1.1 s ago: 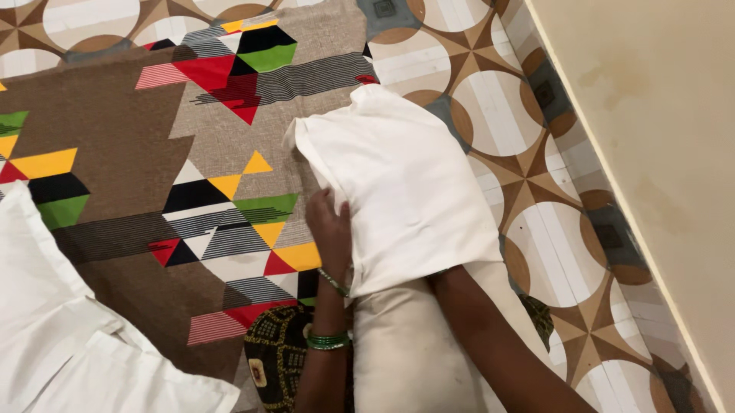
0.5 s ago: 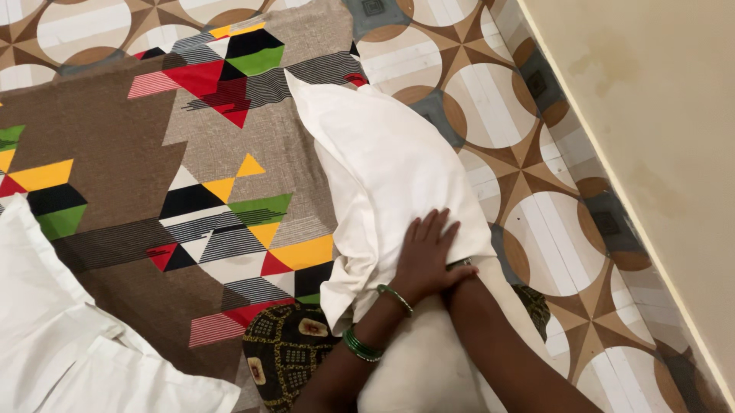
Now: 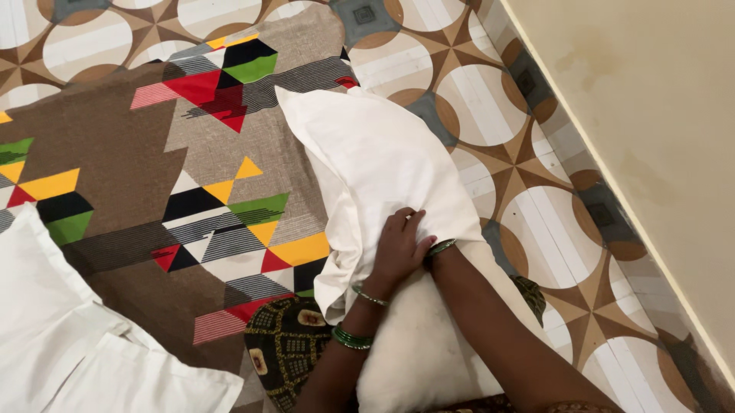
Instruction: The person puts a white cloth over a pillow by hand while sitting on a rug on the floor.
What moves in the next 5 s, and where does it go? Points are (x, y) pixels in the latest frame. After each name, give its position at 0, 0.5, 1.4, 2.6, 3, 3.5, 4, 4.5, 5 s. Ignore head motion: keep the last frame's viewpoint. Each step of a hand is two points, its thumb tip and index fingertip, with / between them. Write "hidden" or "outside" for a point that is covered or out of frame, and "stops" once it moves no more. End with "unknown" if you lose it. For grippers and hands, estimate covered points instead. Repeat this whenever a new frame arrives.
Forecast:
white pillowcase: (385, 178) (379, 188) (390, 205) (385, 203) (391, 206) (382, 198) (394, 205) (415, 187) (387, 176)
cream bare pillow: (416, 321) (416, 328) (433, 352) (435, 345) (443, 348) (443, 332) (446, 327) (478, 330) (472, 335)
left hand: (435, 240)/(421, 211) (405, 274)/(418, 241) (409, 281)/(408, 270) (411, 307)/(414, 298) (414, 304)/(415, 295) (426, 307)/(425, 296) (405, 299)/(406, 288) (411, 286)/(408, 271) (439, 300)/(394, 273)
right hand: (379, 182)/(381, 180) (385, 191)/(387, 189) (401, 270)/(403, 265) (420, 281)/(417, 270) (462, 272)/(450, 268) (470, 235)/(471, 217) (483, 219)/(475, 206) (471, 223)/(459, 208) (399, 225)/(380, 217)

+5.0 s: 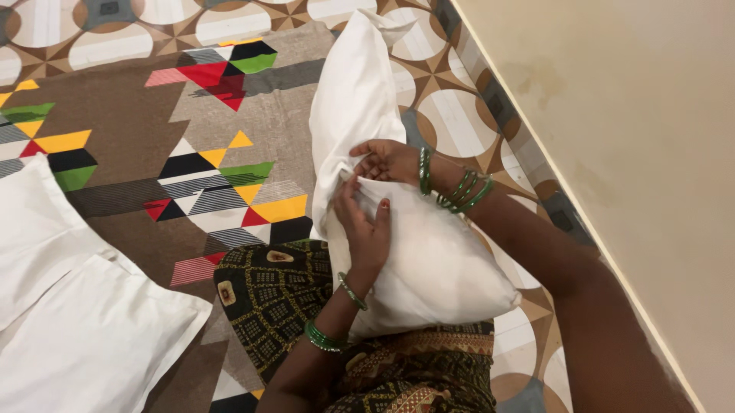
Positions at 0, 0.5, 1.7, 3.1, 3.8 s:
white pillowcase: (356, 103) (352, 107) (340, 99) (348, 95) (343, 111)
cream bare pillow: (419, 250) (395, 247) (372, 247) (369, 241) (355, 253)
left hand: (387, 199)/(353, 174) (364, 200)/(308, 172) (368, 172)/(367, 168) (368, 144)/(363, 125) (340, 128)/(334, 107)
right hand: (367, 161)/(353, 154) (402, 132)/(393, 122) (389, 172)/(388, 173) (374, 158)/(366, 157) (360, 203)/(358, 197)

